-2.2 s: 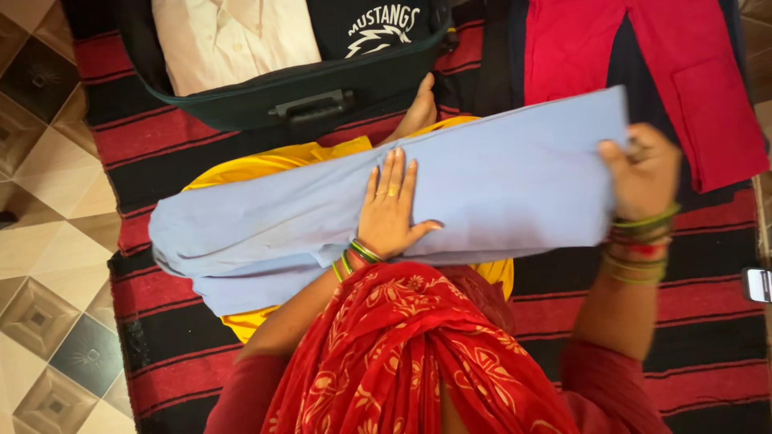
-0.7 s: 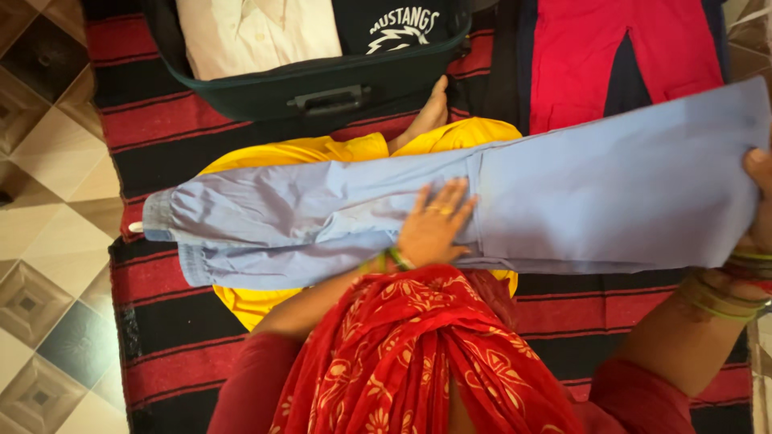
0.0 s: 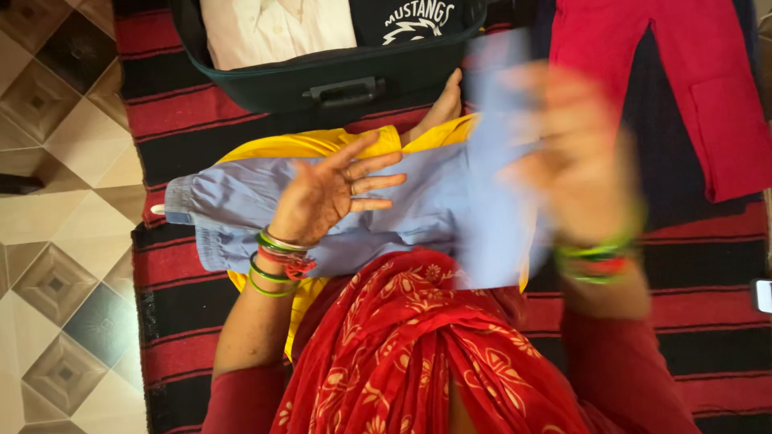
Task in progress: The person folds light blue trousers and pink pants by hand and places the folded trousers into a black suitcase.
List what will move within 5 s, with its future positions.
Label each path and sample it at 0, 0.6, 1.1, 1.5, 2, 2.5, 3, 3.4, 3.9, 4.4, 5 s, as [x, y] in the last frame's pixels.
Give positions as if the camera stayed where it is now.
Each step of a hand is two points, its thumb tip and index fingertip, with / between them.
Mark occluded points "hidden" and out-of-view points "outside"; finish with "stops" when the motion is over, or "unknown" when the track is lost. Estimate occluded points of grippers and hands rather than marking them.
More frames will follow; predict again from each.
light blue trousers: [422, 199] [352, 184] [341, 200] [375, 199] [363, 189] [366, 187] [406, 173] [450, 177] stops
left hand: [311, 167]/[374, 145] [264, 160]/[273, 144] [262, 208]/[234, 175] [305, 213]/[284, 168] [280, 208]/[242, 168] [266, 197]/[218, 180] [282, 189]/[241, 163] [356, 183]/[342, 145] [414, 188]/[396, 139] [411, 186]/[394, 138] [521, 219]/[511, 157]
right hand: [510, 163]/[521, 124] [342, 261]/[330, 241] [404, 201]/[398, 187] [436, 199]/[431, 189] [430, 216]/[432, 191] [496, 201]/[493, 194] [534, 179]/[534, 157] [530, 186]/[550, 154] [498, 149]/[512, 113] [534, 199]/[552, 168] [554, 199]/[551, 170]

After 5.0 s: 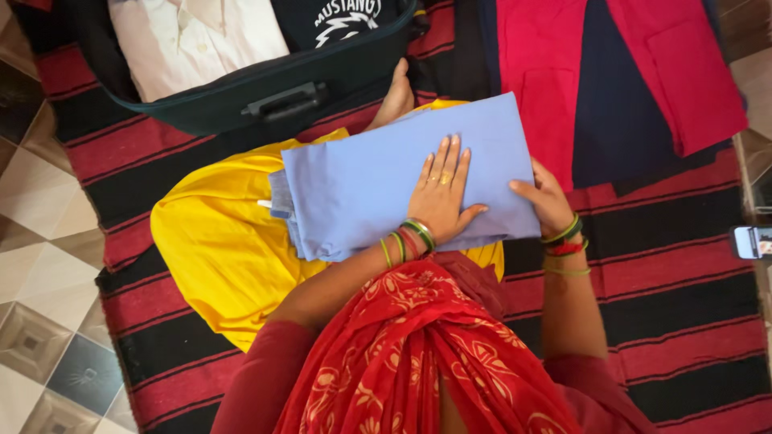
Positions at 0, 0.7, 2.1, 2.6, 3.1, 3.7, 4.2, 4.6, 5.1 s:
light blue trousers: [404, 181] [389, 186] [381, 179] [371, 182] [363, 182] [361, 183] [361, 187] [367, 188] [414, 175]
left hand: [485, 209]/[463, 149] [468, 234]/[458, 180] [412, 123]/[396, 85] [388, 131]/[376, 102] [409, 159]/[387, 126] [378, 194]/[368, 165] [376, 196]/[364, 166] [372, 198]/[359, 166] [426, 192]/[416, 154]
right hand: [513, 184]/[507, 154] [475, 211]/[481, 153] [467, 198]/[465, 172] [420, 242]/[422, 201] [425, 248]/[418, 208] [409, 247]/[399, 214] [390, 103]/[377, 84] [374, 107]/[375, 123] [430, 78]/[426, 70]

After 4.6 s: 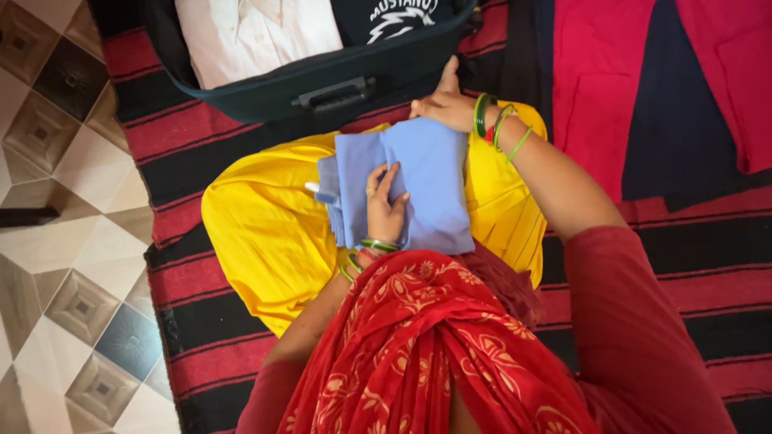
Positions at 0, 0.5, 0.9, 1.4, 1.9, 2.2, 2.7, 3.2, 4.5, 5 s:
light blue trousers: [402, 187] [451, 177] [464, 177] [475, 179] [476, 177] [467, 176] [463, 177] [478, 178] [504, 176] [465, 173]
left hand: [406, 197]/[397, 165] [461, 195]/[454, 156] [471, 203]/[462, 152] [536, 194]/[555, 136] [519, 191]/[520, 139] [416, 205]/[375, 173] [405, 200]/[397, 184] [442, 219]/[417, 168] [513, 269]/[518, 210] [460, 227]/[437, 171]
right hand: [415, 107]/[414, 122] [476, 81]/[473, 73] [521, 178]/[556, 137] [524, 223]/[553, 191] [536, 210]/[571, 167] [507, 211]/[521, 168] [464, 208]/[464, 169] [464, 208]/[463, 173] [516, 189]/[557, 153] [468, 210]/[491, 157]

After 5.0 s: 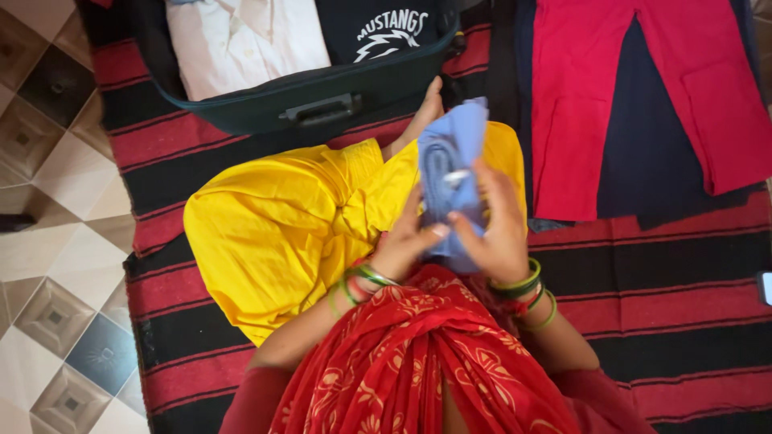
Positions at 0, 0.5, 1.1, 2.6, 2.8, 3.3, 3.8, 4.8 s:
light blue trousers: [454, 181] [418, 187] [478, 219] [477, 226] [477, 229] [449, 192] outside [367, 23]
left hand: [448, 233]/[428, 179] [391, 226]/[400, 206] [449, 182]/[453, 160] [449, 218]/[436, 192] [440, 219]/[436, 191] [395, 204]/[400, 181] [377, 182]/[389, 175] [369, 61]/outside
right hand: [456, 216]/[479, 165] [365, 259]/[359, 200] [456, 195]/[465, 167] [525, 205]/[528, 187] [527, 222]/[522, 200] [512, 194]/[507, 148] outside [409, 70]/outside

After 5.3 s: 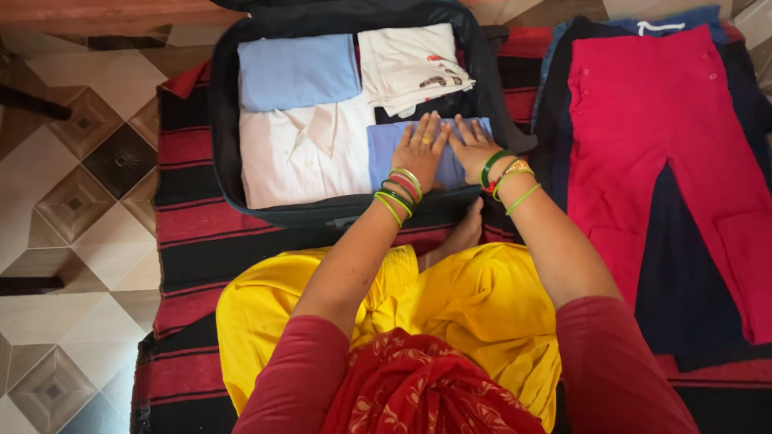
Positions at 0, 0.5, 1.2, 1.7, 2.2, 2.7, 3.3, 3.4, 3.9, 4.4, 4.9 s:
light blue trousers: [429, 154] [429, 150] [459, 155] stops
pink pants: [666, 151] [666, 151] [666, 151] [666, 151] [667, 205] [652, 230] [602, 251] [523, 270] [502, 282] [519, 291] [510, 287]
left hand: [445, 188]/[446, 123] [454, 172]/[444, 118] [452, 195]/[443, 139] [449, 193]/[453, 149] [411, 298]/[415, 278] [417, 286]/[417, 275] [416, 273]/[432, 263] [400, 256]/[427, 250] [401, 270]/[410, 252] [400, 308]/[418, 286] [376, 338]/[382, 325]
right hand: [469, 173]/[444, 125] [455, 169]/[442, 121] [543, 181]/[551, 161] [578, 230]/[601, 209] [635, 343]/[632, 338] [530, 217]/[559, 182] [535, 278]/[531, 270] [452, 324]/[449, 311] [421, 323]/[421, 311] [439, 303]/[438, 292] [462, 325]/[472, 305]

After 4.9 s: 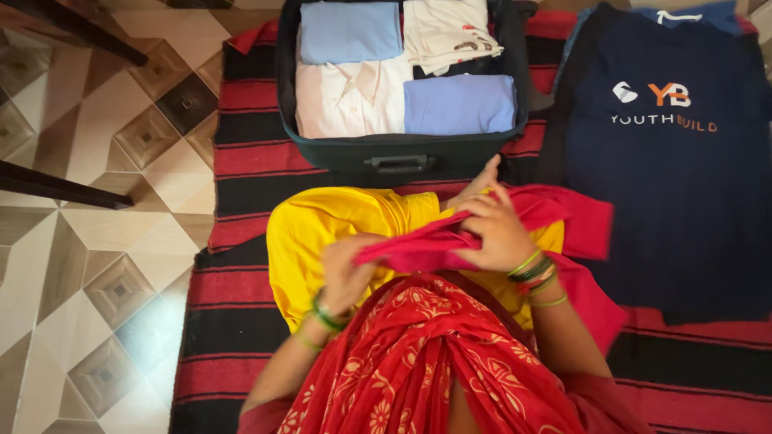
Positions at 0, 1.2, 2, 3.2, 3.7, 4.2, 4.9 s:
pink pants: [507, 229] [307, 262] [411, 298] [418, 225] [431, 232] [444, 234] [424, 234]
left hand: [377, 254]/[383, 241] [30, 359]/[9, 336] [16, 277]/outside [304, 207]/[294, 198] [304, 209]/[294, 202] [307, 207]/[298, 201] [302, 211]/[293, 203]
right hand: [457, 253]/[468, 236] [551, 230]/[557, 206] [701, 352]/[672, 291] [567, 228]/[563, 224] [556, 308]/[555, 300] [694, 241]/[721, 239] [488, 351]/[463, 323]

